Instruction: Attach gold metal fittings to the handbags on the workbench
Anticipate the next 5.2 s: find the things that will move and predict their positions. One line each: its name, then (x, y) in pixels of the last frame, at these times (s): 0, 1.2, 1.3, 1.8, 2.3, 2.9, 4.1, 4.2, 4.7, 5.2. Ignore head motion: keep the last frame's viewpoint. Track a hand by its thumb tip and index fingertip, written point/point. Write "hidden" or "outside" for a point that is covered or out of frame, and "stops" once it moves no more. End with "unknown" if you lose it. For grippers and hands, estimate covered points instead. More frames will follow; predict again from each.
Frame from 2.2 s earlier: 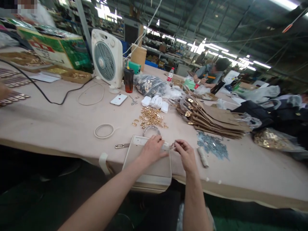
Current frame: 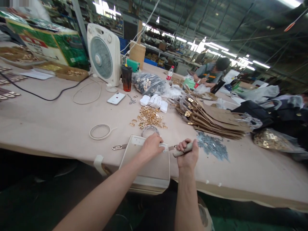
beige handbag: (146, 164) (146, 162) (146, 164) (145, 164) (146, 163) (145, 163) (151, 159) (150, 161) (145, 168) (142, 167)
cloth-wrapped pressing tool: (184, 150) (167, 143) (172, 145) (168, 142) (174, 142) (168, 145) hidden hidden (191, 150) (161, 145)
left hand: (163, 148)/(163, 143) (164, 155)/(162, 145) (166, 157)/(162, 145) (165, 156)/(161, 145) (166, 155)/(161, 146) (166, 155)/(162, 146) (152, 149)/(153, 142) (153, 149)/(153, 142) (149, 150)/(151, 147) (149, 149)/(152, 145)
right hand: (196, 140)/(187, 142) (174, 130)/(168, 137) (181, 131)/(176, 138) (172, 126)/(169, 133) (179, 132)/(174, 140) (177, 135)/(171, 143) (185, 142)/(186, 144) (184, 144)/(185, 144) (198, 137)/(192, 140) (169, 134)/(162, 138)

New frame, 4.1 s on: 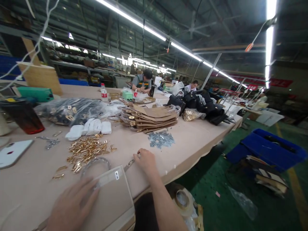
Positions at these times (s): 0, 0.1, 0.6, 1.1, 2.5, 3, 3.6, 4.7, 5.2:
beige handbag: (99, 205) (96, 211) (88, 229) outside outside outside outside outside outside
cloth-wrapped pressing tool: hidden hidden (136, 162) (91, 186) (81, 189) (89, 181) (83, 188) (80, 192) (73, 201)
left hand: (95, 192)/(95, 182) (95, 192)/(95, 182) (88, 198)/(91, 191) (88, 196)/(92, 189) (86, 198)/(86, 182) (87, 195)/(89, 181) (89, 197)/(87, 182) (93, 197)/(86, 182) (92, 198)/(87, 184)
right hand: (135, 154)/(137, 154) (134, 157)/(136, 156) (135, 147)/(134, 151) (99, 166)/(94, 176) (80, 164)/(84, 174) (84, 155)/(89, 163) (84, 167)/(87, 178) (86, 170)/(90, 182) (72, 187)/(76, 197)

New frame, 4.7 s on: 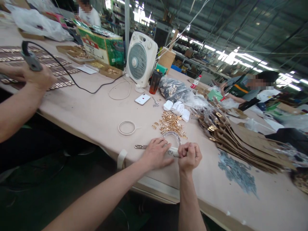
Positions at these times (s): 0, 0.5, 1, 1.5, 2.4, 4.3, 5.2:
cloth-wrapped pressing tool: (179, 153) (173, 153) (177, 153) (174, 149) (172, 145) (173, 149) (161, 148)
left hand: (174, 160)/(172, 145) (171, 159)/(172, 147) (174, 159)/(173, 146) (170, 156)/(172, 146) (174, 159)/(171, 146) (174, 160)/(171, 146) (159, 158)/(159, 145)
right hand: (190, 143)/(186, 152) (177, 145)/(174, 153) (186, 143)/(182, 152) (172, 140)/(169, 147) (175, 127)/(174, 135) (182, 136)/(180, 145) (173, 138)/(168, 145)

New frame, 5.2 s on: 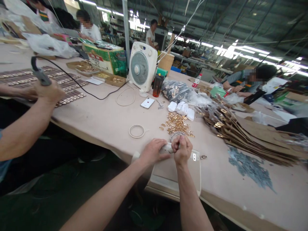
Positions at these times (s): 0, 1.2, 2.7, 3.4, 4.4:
beige handbag: (174, 172) (176, 165) (177, 171) (176, 174) (174, 173)
cloth-wrapped pressing tool: (172, 147) (212, 165) stops
small silver backing plate: hidden (239, 160) (214, 137) (169, 144) (167, 146)
right hand: (183, 137)/(178, 144) (243, 163)/(238, 159) (213, 139)/(212, 136) (171, 140)/(169, 140) (167, 143)/(166, 145)

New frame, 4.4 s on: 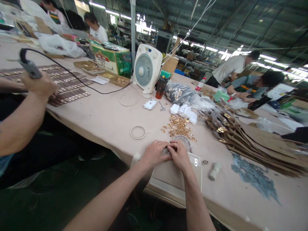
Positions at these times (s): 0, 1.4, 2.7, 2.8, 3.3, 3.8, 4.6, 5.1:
cloth-wrapped pressing tool: (215, 171) (215, 171) (215, 171) (215, 171) (217, 170) (219, 169) (173, 143) (171, 142)
left hand: (172, 157)/(171, 146) (170, 156)/(169, 151) (170, 156)/(169, 145) (170, 156)/(169, 145) (169, 155)/(169, 144) (165, 150)/(169, 145) (165, 151)/(168, 140) (165, 151)/(168, 144)
right hand: (169, 146)/(167, 148) (171, 152)/(167, 150) (168, 150)/(165, 148) (167, 150)/(164, 147) (218, 156)/(218, 153) (216, 164)/(222, 163) (178, 127)/(176, 127) (175, 126)/(172, 129)

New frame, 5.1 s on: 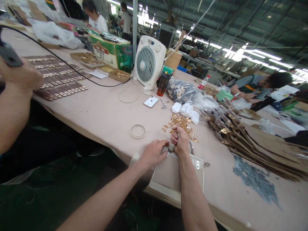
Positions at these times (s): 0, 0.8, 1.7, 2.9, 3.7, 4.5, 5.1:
cloth-wrapped pressing tool: (174, 144) (170, 149) (172, 155) (188, 152) (236, 173) (218, 165) (218, 165)
left hand: (166, 152)/(170, 145) (171, 161)/(169, 151) (169, 157)/(170, 152) (173, 160)/(173, 149) (175, 160)/(173, 142) (127, 158)/(125, 157) (135, 162)/(134, 165)
right hand: (178, 126)/(175, 130) (166, 141)/(165, 146) (166, 149)/(165, 156) (193, 144)/(188, 153) (236, 161)/(242, 158) (183, 173)/(183, 171) (183, 173)/(183, 171)

